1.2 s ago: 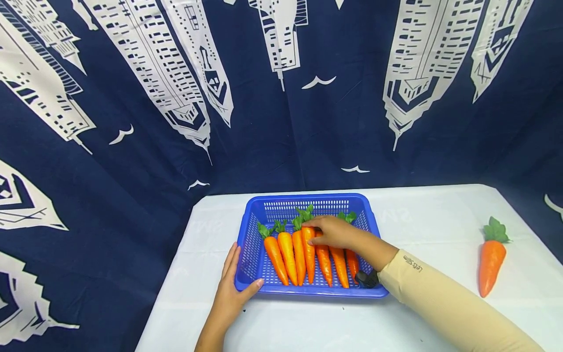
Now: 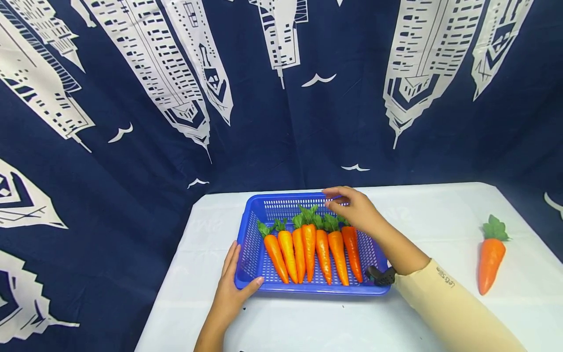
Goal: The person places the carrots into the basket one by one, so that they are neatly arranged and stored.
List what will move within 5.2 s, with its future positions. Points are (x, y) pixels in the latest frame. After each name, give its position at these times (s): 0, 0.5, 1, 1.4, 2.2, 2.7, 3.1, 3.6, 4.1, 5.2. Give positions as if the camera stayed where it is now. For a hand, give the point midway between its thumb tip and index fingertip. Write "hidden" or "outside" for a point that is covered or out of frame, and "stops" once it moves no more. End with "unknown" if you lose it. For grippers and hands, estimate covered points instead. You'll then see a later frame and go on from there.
orange toy carrot with green leaves: (492, 257) (492, 257) (492, 257) (492, 257) (492, 257) (492, 257) (493, 258) (492, 255) (475, 241) (422, 221)
right hand: (330, 199) (365, 192) (400, 201) (435, 210) (509, 233) (511, 244) (504, 248) (504, 245) (489, 229) (427, 207)

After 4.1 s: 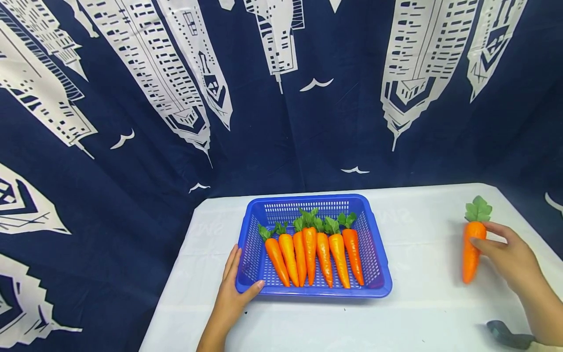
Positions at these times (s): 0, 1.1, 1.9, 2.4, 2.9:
orange toy carrot with green leaves: (473, 242) (418, 222) (378, 210) (353, 201) (336, 207)
right hand: (489, 230) (425, 208) (385, 196) (359, 189) (341, 197)

